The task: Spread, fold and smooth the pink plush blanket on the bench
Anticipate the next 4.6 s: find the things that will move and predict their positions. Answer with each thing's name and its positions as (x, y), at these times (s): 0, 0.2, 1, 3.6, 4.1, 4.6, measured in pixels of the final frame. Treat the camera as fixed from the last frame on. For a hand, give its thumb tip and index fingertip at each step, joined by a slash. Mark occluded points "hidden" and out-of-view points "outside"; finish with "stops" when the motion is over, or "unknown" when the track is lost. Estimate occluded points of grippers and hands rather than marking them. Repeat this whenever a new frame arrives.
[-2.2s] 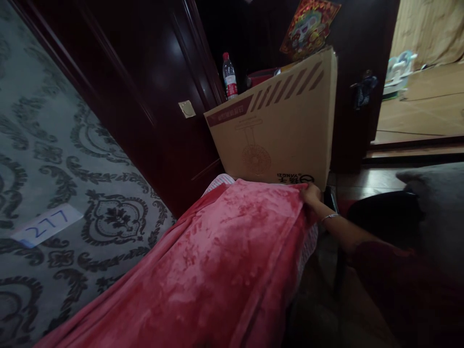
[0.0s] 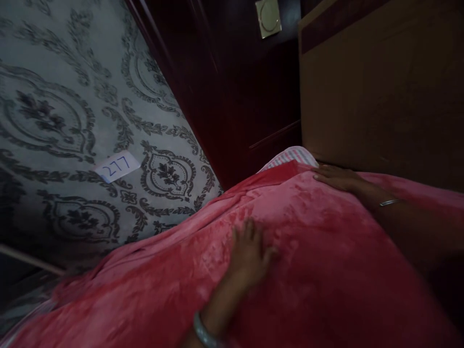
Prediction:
pink plush blanket: (257, 271) (259, 269) (259, 274) outside outside outside
left hand: (269, 248)/(258, 224) (231, 236)/(222, 222) (233, 239)/(221, 225) outside/(164, 297) outside outside
right hand: (313, 174)/(312, 168) (313, 175)/(312, 168) (307, 175)/(308, 170) (177, 290)/(172, 297) (183, 288)/(183, 264) (217, 331)/(213, 266)

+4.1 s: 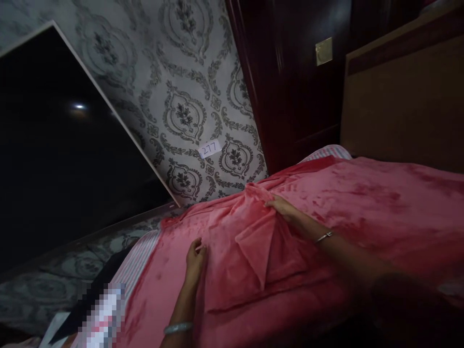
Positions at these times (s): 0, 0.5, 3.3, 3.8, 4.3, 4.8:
pink plush blanket: (250, 249) (256, 248) (251, 265) (252, 263) (252, 261) (252, 255)
left hand: (206, 245)/(202, 240) (216, 248)/(210, 242) unknown
right hand: (264, 208)/(257, 201) (284, 229)/(274, 206) (212, 213)/(215, 214) unknown

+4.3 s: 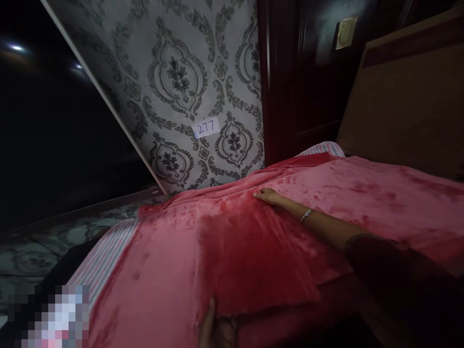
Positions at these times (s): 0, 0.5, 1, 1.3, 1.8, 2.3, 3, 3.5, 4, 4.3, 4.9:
pink plush blanket: (250, 256) (250, 250) (248, 248) (254, 247) (251, 249) (254, 254) (250, 254) (252, 253) (237, 237) (199, 264) (212, 277)
left hand: (214, 298)/(217, 281) (225, 292)/(222, 286) unknown
right hand: (255, 195)/(257, 198) (258, 193)/(257, 190) (280, 231)/(272, 208) (272, 223)/(263, 208) (241, 202)/(241, 191) (243, 205)/(245, 195) (236, 201)/(233, 193) (230, 207)/(225, 203) (223, 181)/(224, 179) (182, 202)/(182, 194) (198, 220)/(196, 212)

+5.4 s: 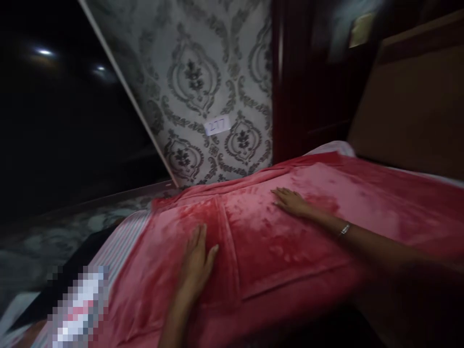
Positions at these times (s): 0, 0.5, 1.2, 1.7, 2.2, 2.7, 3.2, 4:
pink plush blanket: (243, 242) (268, 219) (279, 214) (288, 208) (286, 211) (276, 212) (288, 205) (281, 203)
left hand: (212, 245)/(205, 227) (232, 223)/(227, 213) (232, 218)/(225, 210) (230, 222)/(227, 210) (231, 224)/(230, 211) (230, 225)/(226, 214) (291, 208)/(293, 201) (294, 209)/(300, 194)
right hand: (274, 202)/(271, 192) (364, 191)/(365, 185) (380, 187)/(384, 189) (405, 160)/(397, 162) (398, 186)/(394, 189) unknown

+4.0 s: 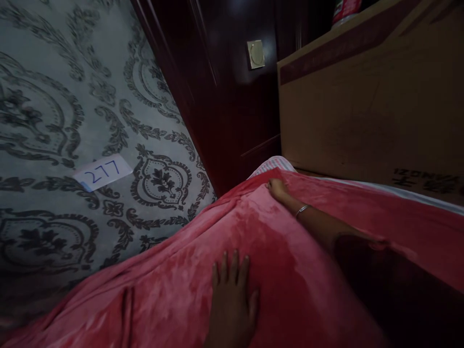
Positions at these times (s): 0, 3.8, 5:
pink plush blanket: (232, 271) outside outside
left hand: (247, 288)/(249, 257) (176, 300)/(164, 276) (157, 301)/(151, 281)
right hand: (268, 185)/(268, 187) outside outside

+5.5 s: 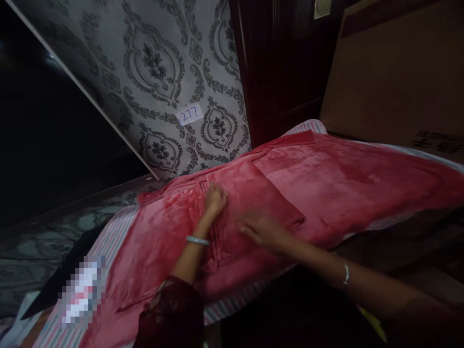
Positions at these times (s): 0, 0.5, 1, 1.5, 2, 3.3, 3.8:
pink plush blanket: (214, 222) (214, 223) (216, 226) (217, 233) (216, 224) (209, 227) (145, 257)
left hand: (226, 194)/(222, 183) (241, 214)/(232, 200) (228, 183)/(221, 175) (227, 187)/(216, 184) (173, 246)/(167, 236) (204, 277)/(209, 260) (0, 283)/(14, 273)

